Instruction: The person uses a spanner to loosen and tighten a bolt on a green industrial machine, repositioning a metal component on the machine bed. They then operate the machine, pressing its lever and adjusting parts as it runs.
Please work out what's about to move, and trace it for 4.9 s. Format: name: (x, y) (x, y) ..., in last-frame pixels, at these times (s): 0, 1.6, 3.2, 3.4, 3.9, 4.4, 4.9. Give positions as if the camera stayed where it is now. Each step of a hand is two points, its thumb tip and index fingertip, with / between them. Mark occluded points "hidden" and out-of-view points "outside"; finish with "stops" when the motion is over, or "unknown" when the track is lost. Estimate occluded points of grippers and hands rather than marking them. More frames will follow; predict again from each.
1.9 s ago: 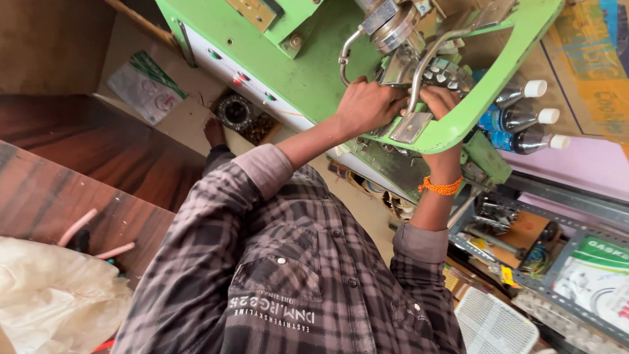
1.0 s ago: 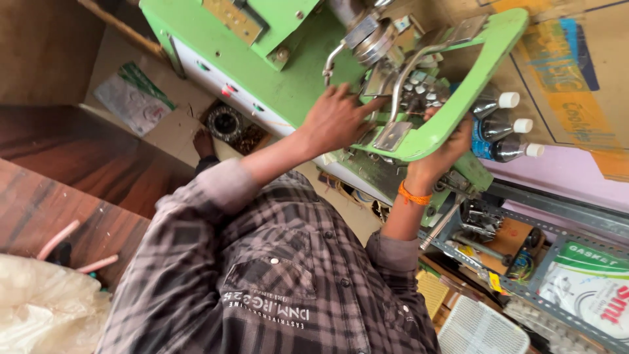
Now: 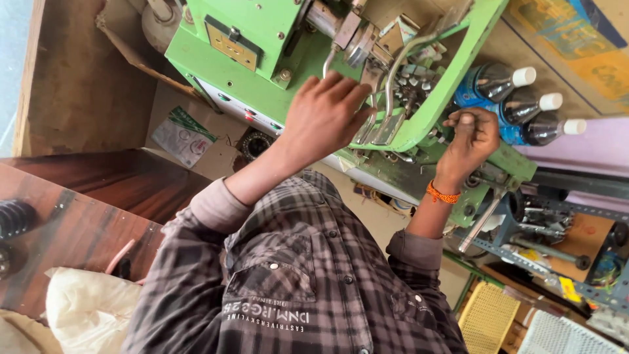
chrome rotating winding head with bent arm: (359, 41) (349, 33) (356, 44) stops
left hand: (359, 113)/(353, 98) (350, 55)/(346, 53) (338, 123)/(349, 99) (342, 122)/(354, 91) (253, 83)/(217, 50) (253, 74)/(211, 36) (250, 77)/(209, 40)
right hand: (468, 111)/(465, 114) (453, 119)/(449, 117) unknown

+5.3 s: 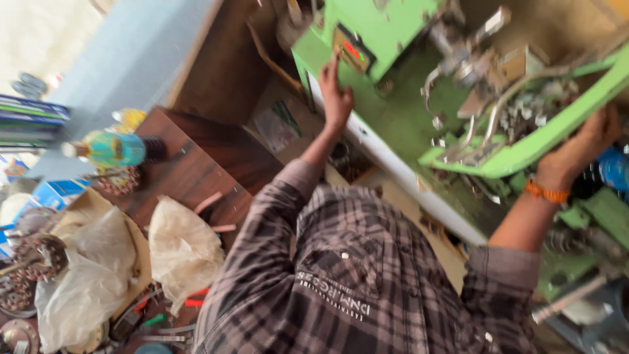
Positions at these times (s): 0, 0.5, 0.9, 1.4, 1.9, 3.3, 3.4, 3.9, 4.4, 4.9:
round slotted metal stator: (536, 108) (527, 114) (529, 120) (532, 122) (535, 122) (546, 129) stops
left hand: (346, 86)/(336, 39) (341, 125)/(335, 122) (350, 118)/(348, 106) (307, 187)/(304, 178) (293, 199)/(292, 191) (295, 206)/(289, 211) stops
right hand: (604, 106)/(603, 99) (583, 96)/(582, 90) (557, 96)/(548, 89) (548, 89)/(529, 95) (570, 93)/(554, 94) (570, 101)/(536, 103) stops

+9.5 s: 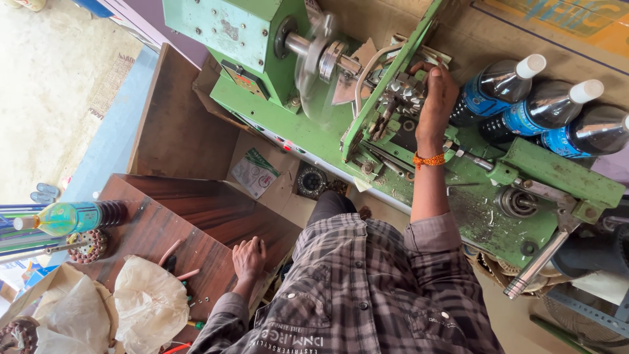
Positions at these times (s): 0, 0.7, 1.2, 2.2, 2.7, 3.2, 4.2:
chrome lever handle: (536, 265) (536, 265) (536, 265) (536, 265) (536, 265) (536, 265) (558, 259)
left hand: (263, 239)/(259, 244) (263, 240)/(259, 245) (262, 240)/(258, 247) (251, 220)/(254, 219) (292, 137)/(291, 132) (321, 119)/(324, 114) (348, 157)/(356, 132)
right hand: (438, 68)/(415, 72) (437, 68)/(414, 73) (437, 69)/(414, 74) (435, 75)/(415, 82) (483, 99)/(472, 106) outside/(616, 314) (581, 279)/(567, 286)

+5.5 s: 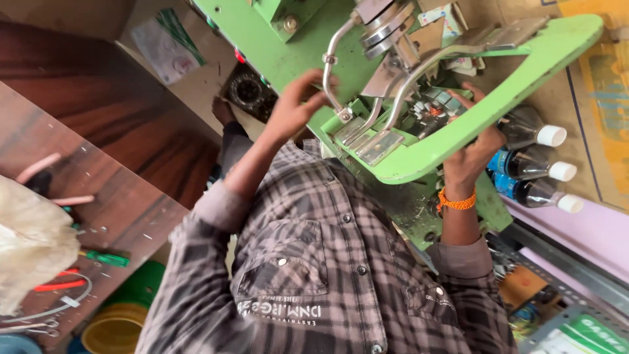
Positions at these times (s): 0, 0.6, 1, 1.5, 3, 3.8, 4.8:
round slotted metal stator: (439, 106) (448, 116) (446, 106) (441, 100) (436, 104) (438, 95) (438, 96)
left hand: (331, 96)/(334, 80) (421, 121)/(415, 104) (408, 106)/(415, 73) (410, 112)/(408, 65) (408, 5)/outside (408, 42)/(399, 23) (335, 136)/(340, 138)
right hand: (451, 116)/(455, 92) (459, 119)/(460, 100) (449, 109)/(449, 87) (451, 100)/(452, 81) (417, 97)/(458, 67) (418, 105)/(446, 74) (432, 104)/(447, 76)

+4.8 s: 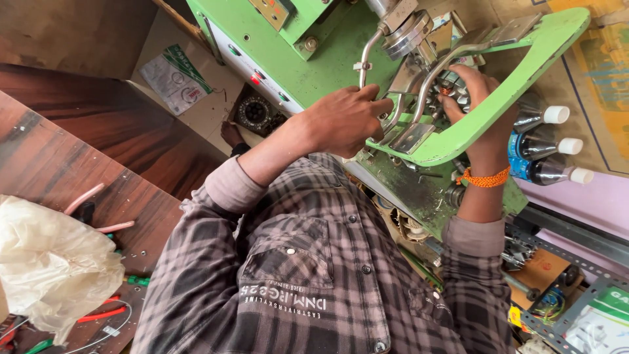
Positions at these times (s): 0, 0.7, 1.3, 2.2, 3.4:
round slotted metal stator: (451, 91) (459, 89) (453, 88) (435, 79) (426, 80)
left hand: (359, 138)/(364, 140) (360, 133)/(387, 121) (209, 44)/(200, 37) (205, 135)/(199, 126) (230, 194)/(227, 185)
right hand: (444, 100)/(457, 73) (448, 97)/(460, 74) (446, 98)/(458, 75) (429, 90)/(444, 64) (464, 63)/(448, 71)

